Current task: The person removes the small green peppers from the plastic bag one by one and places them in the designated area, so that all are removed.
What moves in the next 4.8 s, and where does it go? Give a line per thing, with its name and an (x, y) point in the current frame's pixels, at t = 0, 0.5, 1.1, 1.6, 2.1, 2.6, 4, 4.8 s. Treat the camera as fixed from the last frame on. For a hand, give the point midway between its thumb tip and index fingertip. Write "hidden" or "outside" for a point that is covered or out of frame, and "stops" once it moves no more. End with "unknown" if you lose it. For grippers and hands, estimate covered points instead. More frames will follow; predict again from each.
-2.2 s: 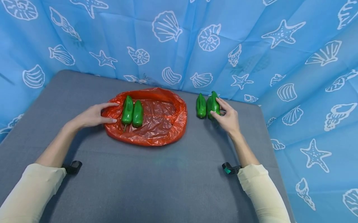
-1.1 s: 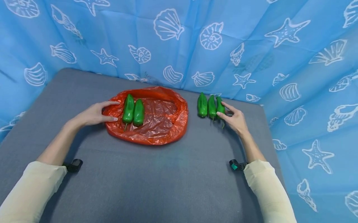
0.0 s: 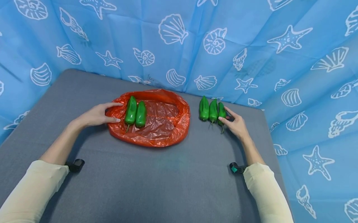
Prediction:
right hand: (225, 112) (228, 109) (219, 107) (208, 107) (199, 105) (188, 103) (160, 110) (149, 114)

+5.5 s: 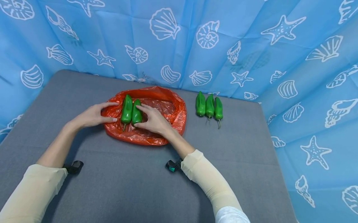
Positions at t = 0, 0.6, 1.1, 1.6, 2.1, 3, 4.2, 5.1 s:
small green pepper: (136, 113) (137, 113) (137, 112) (140, 112) (144, 111) (154, 110) (170, 113) (184, 118)
right hand: (139, 115) (136, 115) (137, 115) (141, 114) (144, 113) (155, 112) (171, 116) (186, 121)

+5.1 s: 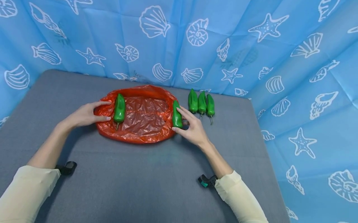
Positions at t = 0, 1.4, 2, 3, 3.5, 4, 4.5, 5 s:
small green pepper: (177, 115) (195, 124) (198, 125) (198, 124) (198, 121) stops
right hand: (178, 118) (195, 128) (198, 129) (199, 127) (201, 124) (191, 119) (178, 116) (167, 114)

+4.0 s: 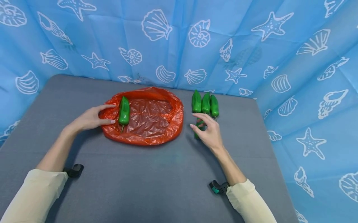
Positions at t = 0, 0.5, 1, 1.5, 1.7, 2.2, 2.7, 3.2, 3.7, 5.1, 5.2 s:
right hand: (195, 120) (181, 118) (170, 115) (162, 114) (159, 113) (150, 113) (143, 114) (137, 113) (132, 112) (124, 114) (124, 114)

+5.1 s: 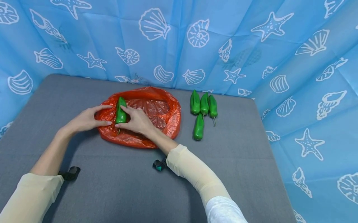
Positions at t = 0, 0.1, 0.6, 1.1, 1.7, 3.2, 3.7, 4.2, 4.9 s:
small green pepper: (121, 111) (121, 112) (122, 112) (128, 107) (132, 109) (150, 106) (163, 108) (171, 110) (187, 115)
right hand: (121, 115) (121, 115) (122, 115) (129, 110) (133, 112) (153, 110) (166, 112) (174, 114) (190, 118)

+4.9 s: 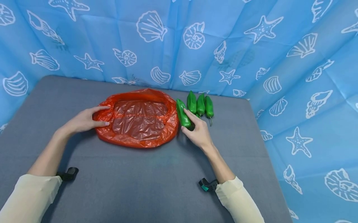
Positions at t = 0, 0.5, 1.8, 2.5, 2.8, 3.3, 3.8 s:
small green pepper: (183, 115) (191, 118) (207, 126) stops
right hand: (187, 118) (194, 121) (209, 131) (208, 134) (207, 134) (208, 133) (211, 131)

